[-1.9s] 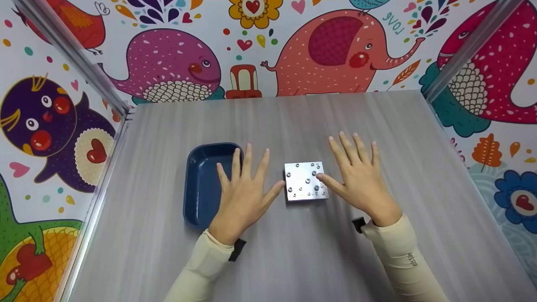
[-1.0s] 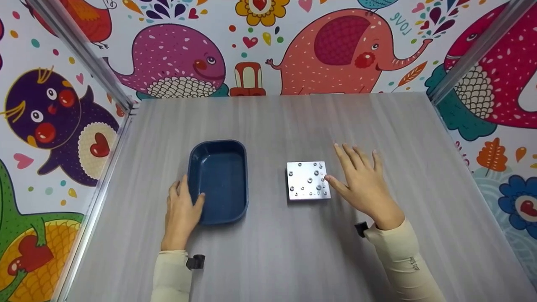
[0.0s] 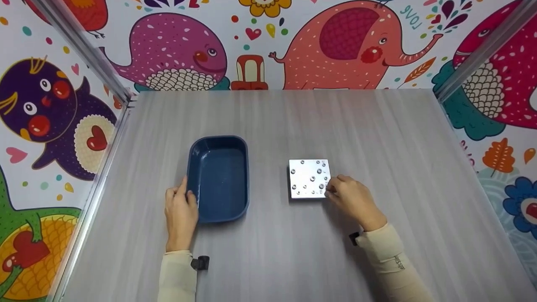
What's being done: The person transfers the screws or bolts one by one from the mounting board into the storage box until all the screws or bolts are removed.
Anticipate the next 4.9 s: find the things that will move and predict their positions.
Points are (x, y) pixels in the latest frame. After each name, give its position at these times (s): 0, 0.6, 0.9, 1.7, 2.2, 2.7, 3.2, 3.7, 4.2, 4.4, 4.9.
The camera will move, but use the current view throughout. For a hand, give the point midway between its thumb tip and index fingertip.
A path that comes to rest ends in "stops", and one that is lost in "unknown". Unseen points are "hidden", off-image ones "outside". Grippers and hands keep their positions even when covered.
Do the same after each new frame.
long thin silver screw: (327, 193) (328, 193) (329, 193) (263, 178) (237, 185) (204, 194) stops
right hand: (328, 196) (330, 196) (332, 193) (266, 178) (244, 192) (250, 189) (260, 183) (286, 175) (314, 176) (314, 179) (314, 184)

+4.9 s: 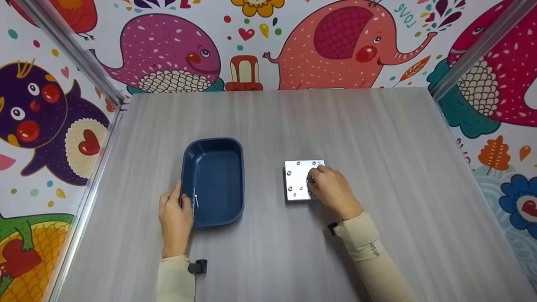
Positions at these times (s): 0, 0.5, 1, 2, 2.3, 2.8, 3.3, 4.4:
thick silver bolt: (310, 180) (310, 179) (304, 177) (235, 191) (233, 194) (227, 194) stops
right hand: (310, 186) (310, 184) (302, 180) (237, 192) (235, 196) (236, 193) (248, 188) (319, 169)

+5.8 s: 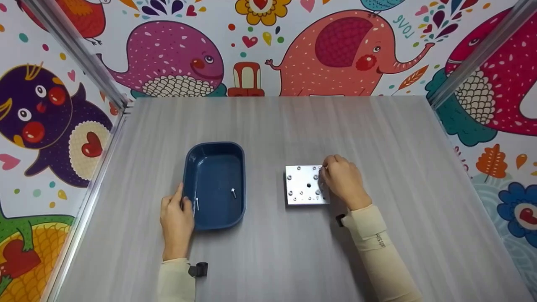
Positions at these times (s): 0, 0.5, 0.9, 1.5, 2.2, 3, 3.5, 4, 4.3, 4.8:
short thin silver screw: (322, 169) (316, 165) (282, 158) hidden hidden (230, 184) stops
right hand: (325, 171) (317, 166) (284, 160) (232, 163) (231, 171) (266, 164) (310, 167) (327, 174) (324, 181) (323, 187)

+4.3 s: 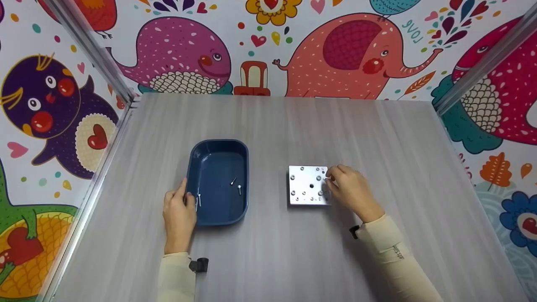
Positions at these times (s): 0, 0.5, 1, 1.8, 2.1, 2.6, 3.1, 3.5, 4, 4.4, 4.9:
long thin silver screw: (324, 185) (323, 185) (324, 185) (327, 182) (326, 178) (293, 166) (241, 181) (236, 196) (230, 214) stops
right hand: (327, 182) (325, 188) (327, 188) (330, 182) (326, 179) (293, 168) (242, 181) (230, 200) (232, 200) (244, 196) (284, 189)

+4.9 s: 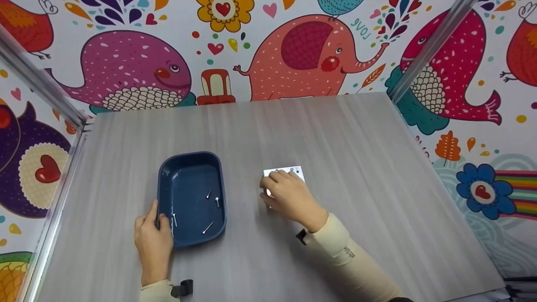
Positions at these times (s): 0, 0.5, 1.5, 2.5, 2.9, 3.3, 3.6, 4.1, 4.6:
short thin silver screw: (276, 202) (276, 202) (275, 201) (275, 199) (269, 195) (219, 198) (211, 202) (198, 209) (182, 218)
right hand: (262, 195) (274, 199) (274, 205) (276, 200) (265, 196) (220, 200) (198, 207) (193, 211) (201, 208)

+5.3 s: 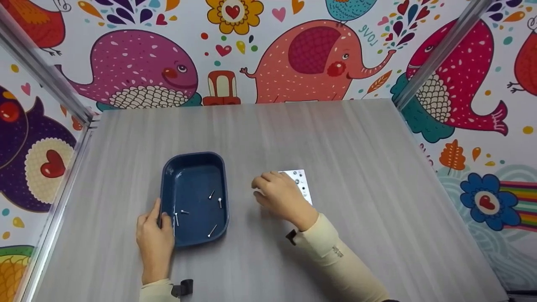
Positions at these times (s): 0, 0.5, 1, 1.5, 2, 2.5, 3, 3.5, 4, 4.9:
long thin silver screw: hidden hidden (292, 201) (292, 202) (293, 200) (290, 197) (254, 182) (221, 178) (213, 183) (217, 191)
right hand: (255, 193) (289, 195) (290, 207) (292, 207) (292, 205) (289, 201) (254, 183) (220, 181) (216, 187) (269, 177)

